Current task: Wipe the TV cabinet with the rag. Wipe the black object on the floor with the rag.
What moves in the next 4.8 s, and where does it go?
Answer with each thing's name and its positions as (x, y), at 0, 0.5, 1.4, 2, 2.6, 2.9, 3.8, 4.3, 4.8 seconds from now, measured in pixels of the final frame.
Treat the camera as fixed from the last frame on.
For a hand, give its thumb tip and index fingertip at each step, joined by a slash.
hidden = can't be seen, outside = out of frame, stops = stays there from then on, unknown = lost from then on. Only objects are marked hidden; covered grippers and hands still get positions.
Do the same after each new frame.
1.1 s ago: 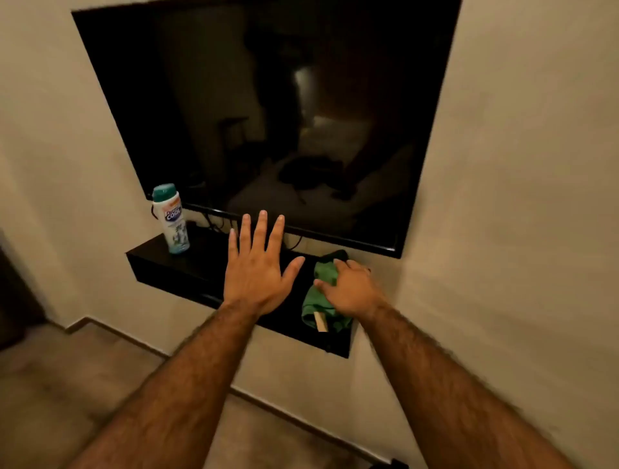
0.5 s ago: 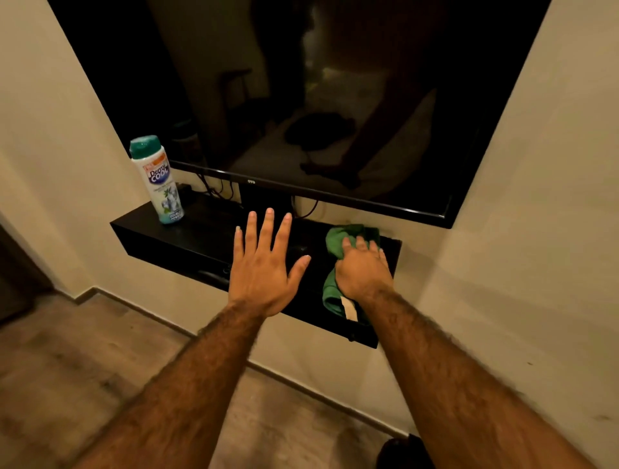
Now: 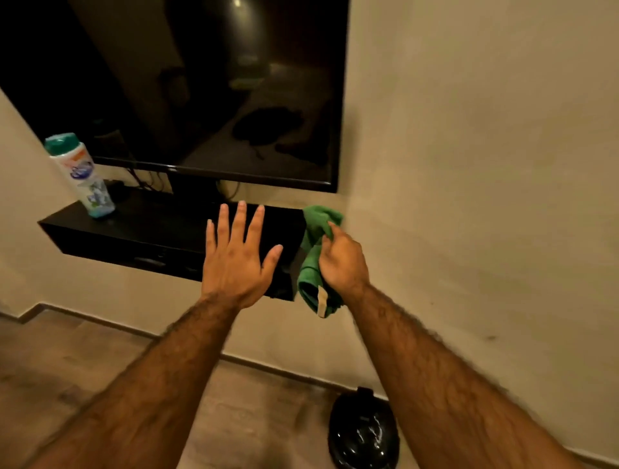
green rag: (318, 259) (424, 341) (386, 426) (379, 426) (373, 447) (383, 440) (382, 458) (375, 447) (384, 451)
left hand: (277, 244)/(258, 207) (402, 332)/(387, 290) (360, 413)/(357, 391) (352, 414)/(354, 397) stops
right hand: (327, 234)/(328, 221) (440, 322)/(434, 308) (392, 412)/(395, 400) (371, 415)/(380, 399) (360, 455)/(358, 440) (378, 426)/(381, 414) (375, 454)/(376, 438) (357, 448)/(355, 433) (377, 443)/(377, 430)

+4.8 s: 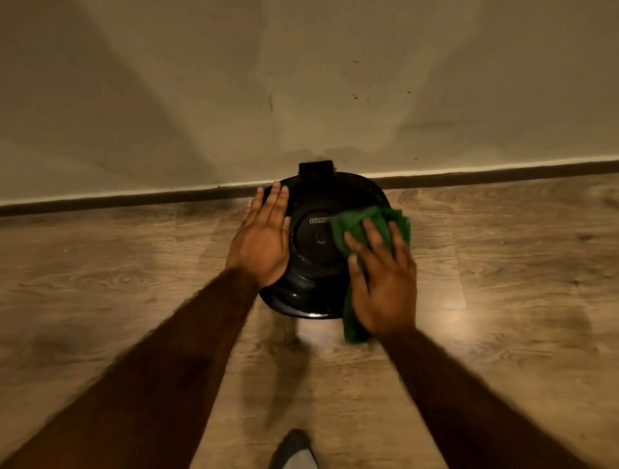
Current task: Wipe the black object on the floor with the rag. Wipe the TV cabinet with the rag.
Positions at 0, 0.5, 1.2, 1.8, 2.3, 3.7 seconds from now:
green rag: (368, 261) (352, 278) (389, 218) outside hidden hidden
left hand: (285, 216)/(281, 183) (284, 215)/(281, 184) (300, 193)/(278, 143) outside unknown
right hand: (353, 254)/(348, 229) (318, 294)/(308, 271) (378, 192)/(371, 165) unknown

